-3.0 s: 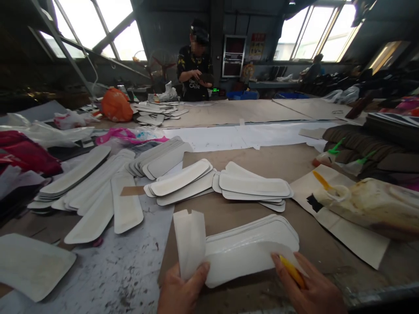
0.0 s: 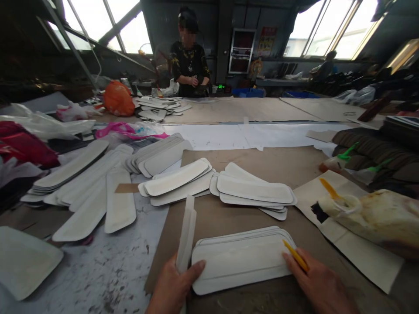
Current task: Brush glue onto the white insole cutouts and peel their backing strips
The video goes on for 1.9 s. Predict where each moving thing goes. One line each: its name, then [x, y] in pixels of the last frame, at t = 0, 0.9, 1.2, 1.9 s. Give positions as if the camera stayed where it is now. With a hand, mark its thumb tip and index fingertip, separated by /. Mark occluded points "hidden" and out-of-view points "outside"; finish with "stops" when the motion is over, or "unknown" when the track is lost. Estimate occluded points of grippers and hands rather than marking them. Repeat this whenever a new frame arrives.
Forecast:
yellow-handled glue brush: [297, 257] [294, 257] [297, 256] [315, 259]
left hand: [203, 259]/[201, 256] [203, 262]/[198, 255] [201, 262]/[195, 254] [199, 266]/[196, 255]
right hand: [288, 254]/[291, 264] [291, 256]/[293, 267] [294, 256]/[299, 265] [298, 256]/[303, 263]

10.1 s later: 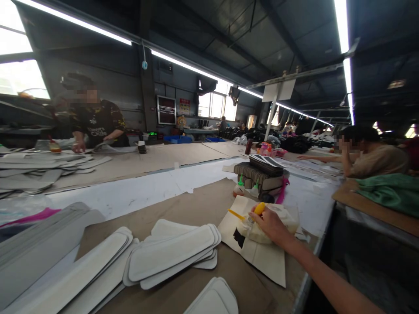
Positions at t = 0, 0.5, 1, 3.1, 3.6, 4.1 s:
yellow-handled glue brush: [257, 213] [258, 211] [238, 313] outside outside outside
right hand: [251, 212]/[253, 214] [253, 211]/[254, 214] [226, 306]/[228, 307] outside outside outside

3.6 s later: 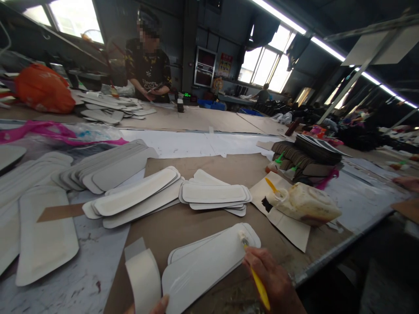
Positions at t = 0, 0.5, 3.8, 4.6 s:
yellow-handled glue brush: [255, 275] [233, 305] [211, 267] [191, 273]
bunch of white strips: hidden [143, 283] [142, 270] [140, 272]
white insole cutout: hidden [210, 269] [210, 291] [217, 286]
single white strip: hidden hidden [202, 279] [214, 284]
right hand: [251, 267]/[241, 260] [230, 300]/[222, 295] [203, 276]/[210, 283] [187, 284]/[192, 284]

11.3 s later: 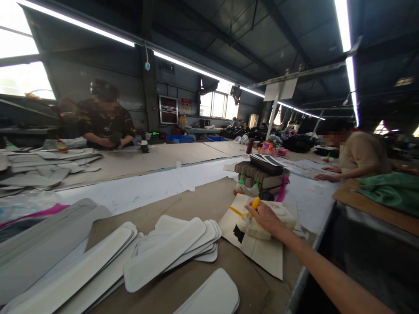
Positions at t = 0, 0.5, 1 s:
yellow-handled glue brush: [253, 208] [249, 213] [241, 295]
right hand: [247, 205]/[249, 208] [248, 215]/[248, 217] [234, 285]/[236, 287]

